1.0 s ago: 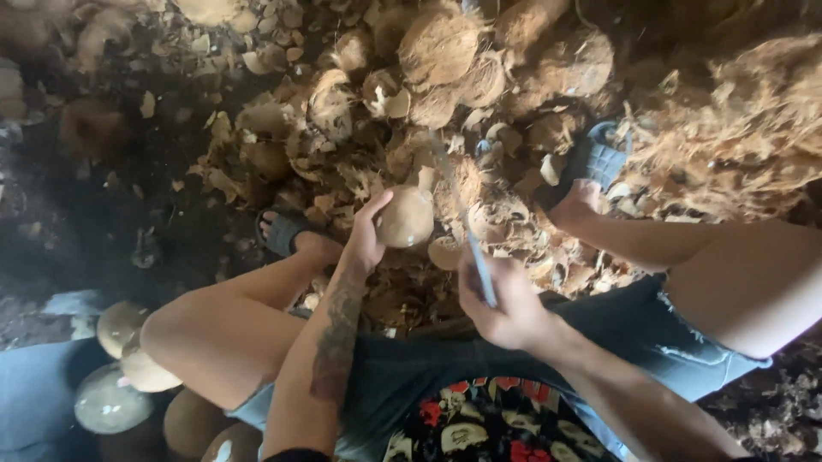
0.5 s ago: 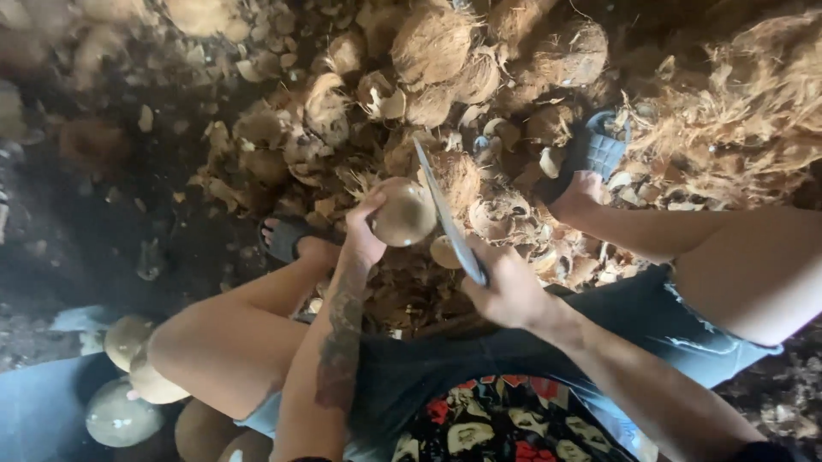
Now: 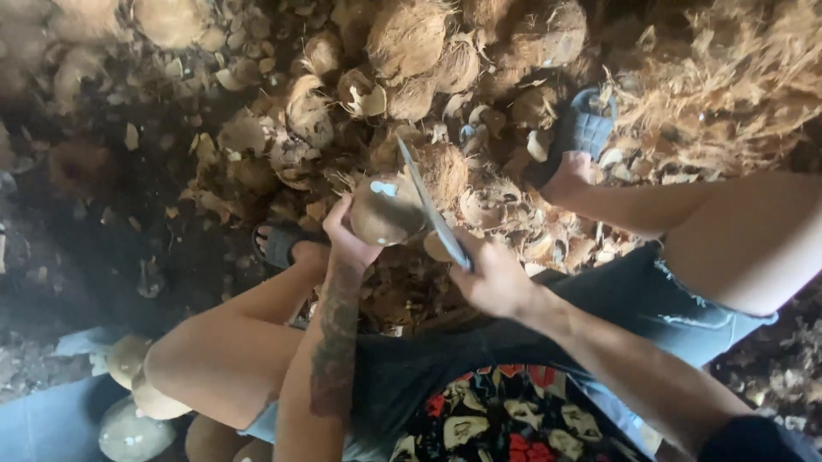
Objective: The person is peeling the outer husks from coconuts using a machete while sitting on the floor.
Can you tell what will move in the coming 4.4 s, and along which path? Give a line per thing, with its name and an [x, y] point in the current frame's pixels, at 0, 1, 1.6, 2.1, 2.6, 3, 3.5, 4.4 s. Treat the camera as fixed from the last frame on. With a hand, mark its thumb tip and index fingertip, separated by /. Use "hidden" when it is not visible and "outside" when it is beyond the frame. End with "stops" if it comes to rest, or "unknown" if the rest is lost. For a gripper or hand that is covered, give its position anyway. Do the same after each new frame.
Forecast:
round brown peeled coconut: [385, 212] [377, 211] [378, 216] [395, 239] [380, 215] [389, 213] [390, 213] [392, 221]
steel machete: [432, 209] [450, 232] [432, 237] [477, 187] [414, 281] [450, 287] [429, 278] [437, 233]
left hand: [347, 192]/[364, 186] [359, 200]/[357, 185] [354, 206]/[372, 194] [373, 220]/[415, 223] [348, 184]/[369, 185] [366, 178]/[379, 191] [372, 174]/[375, 191] [378, 178]/[378, 194]
right hand: [452, 273]/[446, 255] [453, 276]/[457, 274] [463, 288]/[450, 270] [462, 241]/[456, 241] [444, 270]/[443, 271] [453, 292]/[448, 269] [470, 289]/[455, 258] [474, 275]/[462, 253]

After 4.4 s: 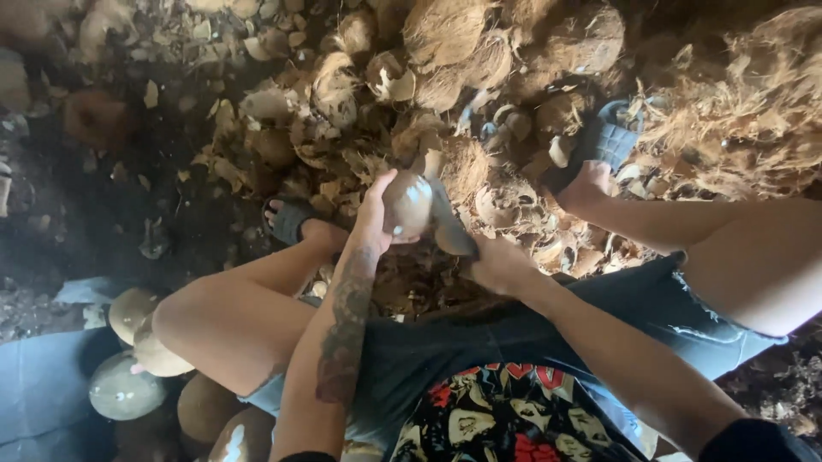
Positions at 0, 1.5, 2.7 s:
round brown peeled coconut: [406, 205] [403, 188] [397, 205]
steel machete: [448, 223] [477, 188] [504, 177]
left hand: [399, 159]/[393, 177] [367, 153]/[393, 155] [377, 175]/[396, 180]
right hand: [481, 269]/[471, 246] [485, 248]/[484, 226] [491, 215]/[518, 191]

